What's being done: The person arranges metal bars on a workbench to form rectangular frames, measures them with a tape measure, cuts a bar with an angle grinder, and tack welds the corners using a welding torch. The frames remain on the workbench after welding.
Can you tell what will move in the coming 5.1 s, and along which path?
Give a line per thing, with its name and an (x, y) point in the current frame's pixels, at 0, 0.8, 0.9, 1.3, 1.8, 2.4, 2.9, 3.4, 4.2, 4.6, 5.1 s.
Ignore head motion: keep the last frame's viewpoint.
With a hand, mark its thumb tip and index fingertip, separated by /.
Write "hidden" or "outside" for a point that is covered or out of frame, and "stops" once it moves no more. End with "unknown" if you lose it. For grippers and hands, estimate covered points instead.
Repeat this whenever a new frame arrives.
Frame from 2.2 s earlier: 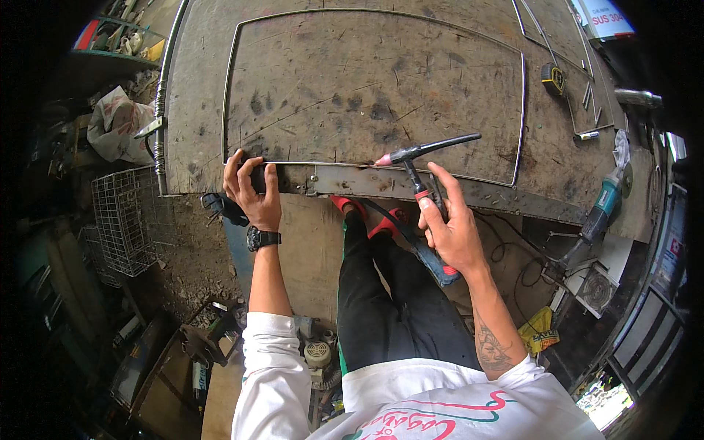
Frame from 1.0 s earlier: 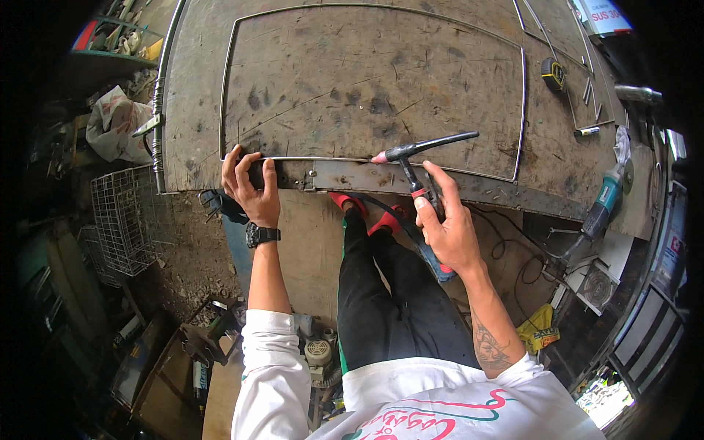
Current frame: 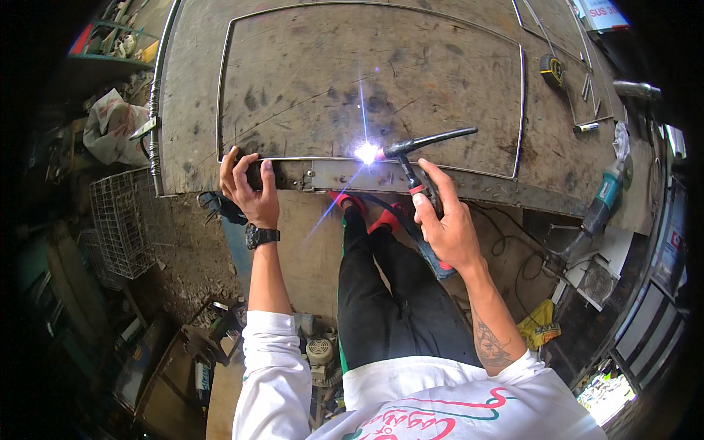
welding torch with red and black handle: (415, 185) (587, 253) (588, 251) (561, 244) (580, 229) (532, 207) (455, 174) (435, 179) (437, 178) (433, 183) (433, 184)
rectangular metal rod frame: (370, 90) (364, 59) (324, 45) (130, 52) (276, 53) (377, 87) stops
left hand: (268, 160)/(256, 155) (193, 177)/(186, 173) (172, 166)/(168, 166) (69, 195)/(94, 176) (287, 136)/(321, 144) (328, 174)/(329, 157) (296, 165)/(310, 153) stops
right hand: (419, 199)/(425, 163) (584, 258)/(597, 246) (589, 260)/(601, 251) (562, 252)/(577, 241) (580, 242)/(595, 228) (533, 216)/(545, 197) (460, 187)/(469, 151) (441, 189)/(444, 160) (443, 189)/(448, 159) (438, 194)/(443, 164) (437, 197)/(444, 167)

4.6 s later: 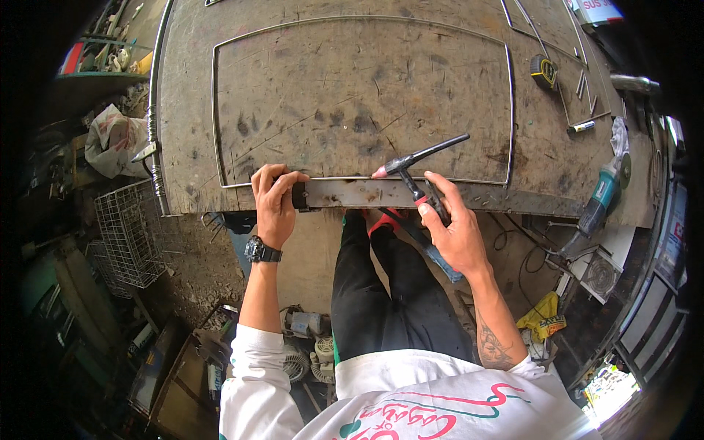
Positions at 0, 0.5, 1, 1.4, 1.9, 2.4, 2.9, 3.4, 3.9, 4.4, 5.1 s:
welding torch with red and black handle: (419, 197) (420, 197) (419, 197) (418, 197) (419, 198) (417, 199) (520, 175) (537, 210) (563, 217) (585, 259) (509, 282)
rectangular metal rod frame: (364, 102) (364, 102) (364, 102) (364, 102) (364, 102) (364, 102) (364, 102) (363, 97) (396, 98) (390, 200) (414, 202)
left hand: (289, 188)/(302, 178) (289, 185)/(303, 177) (288, 182)/(301, 176) (289, 182)/(301, 176) (290, 182)/(302, 176) (289, 181)/(301, 176) (297, 181)/(299, 174) (268, 183)/(271, 179) (207, 175)/(200, 172) (195, 227)/(186, 219) (225, 218)/(218, 213)
right hand: (424, 208)/(429, 177) (423, 211)/(431, 180) (423, 212)/(430, 179) (422, 210)/(429, 179) (422, 212)/(432, 180) (419, 214)/(425, 182) (525, 185)/(532, 169) (548, 229)/(557, 210) (576, 256)/(608, 219) (599, 339)/(648, 263) (517, 338)/(560, 283)

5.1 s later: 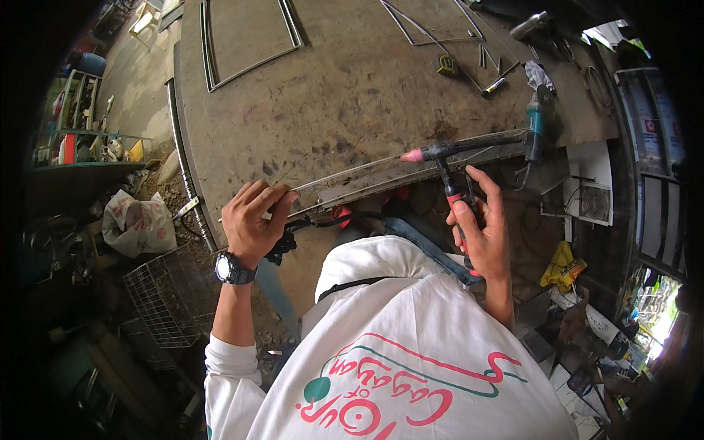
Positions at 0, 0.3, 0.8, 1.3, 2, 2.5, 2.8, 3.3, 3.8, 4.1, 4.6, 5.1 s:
welding torch with red and black handle: (452, 192) (450, 191) (449, 188) (540, 150) (487, 122) (499, 127) stops
rectangular metal rod frame: (380, 172) (378, 170) (377, 169) (384, 167) (374, 155) (372, 149) (358, 141) (358, 137) (340, 122) (342, 135) stops
yellow and black tape measure: (447, 65) (447, 65) (447, 65) (447, 65) (447, 65) (447, 65) (447, 65) (447, 65) (447, 65) (447, 65) (447, 65) (399, 97)
left hand: (290, 193)/(286, 191) (288, 191)/(285, 189) (287, 190)/(283, 189) (289, 190)/(282, 188) (272, 222)/(252, 222) (261, 205)/(247, 209) (254, 190)/(243, 191) (307, 214)/(299, 210) (306, 198)/(300, 182) (314, 220)/(300, 198) (310, 232)/(297, 222) (383, 152)/(368, 142)
right hand: (456, 205)/(467, 170) (452, 204)/(465, 169) (451, 202)/(465, 167) (544, 154)/(535, 151) (486, 118)/(494, 123) (477, 102)/(478, 85) (466, 95)/(481, 94) (458, 155)/(467, 152) (426, 162)/(424, 145) (428, 181)/(426, 159) (429, 75)/(438, 45) (410, 93)/(408, 86)

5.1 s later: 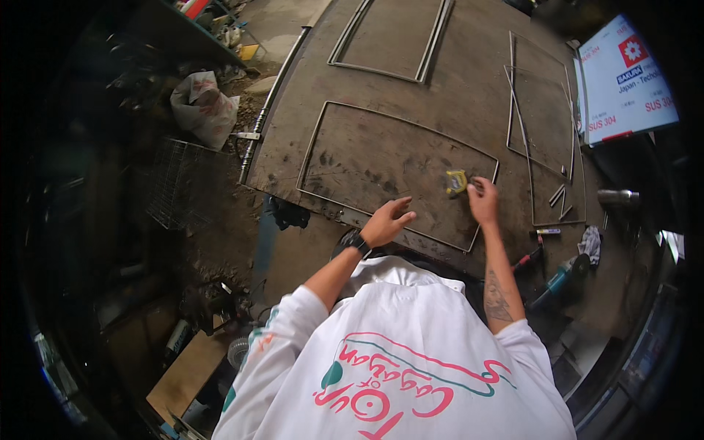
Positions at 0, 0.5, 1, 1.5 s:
yellow and black tape measure: (458, 183) (420, 182) (341, 181) (435, 227)
left hand: (411, 217)/(408, 200) (387, 219)/(388, 205) (357, 192)/(364, 188) (304, 182)/(299, 177)
right hand: (470, 184)/(474, 178) (413, 190)/(436, 179) (349, 208)/(370, 178) (432, 237)/(439, 230)

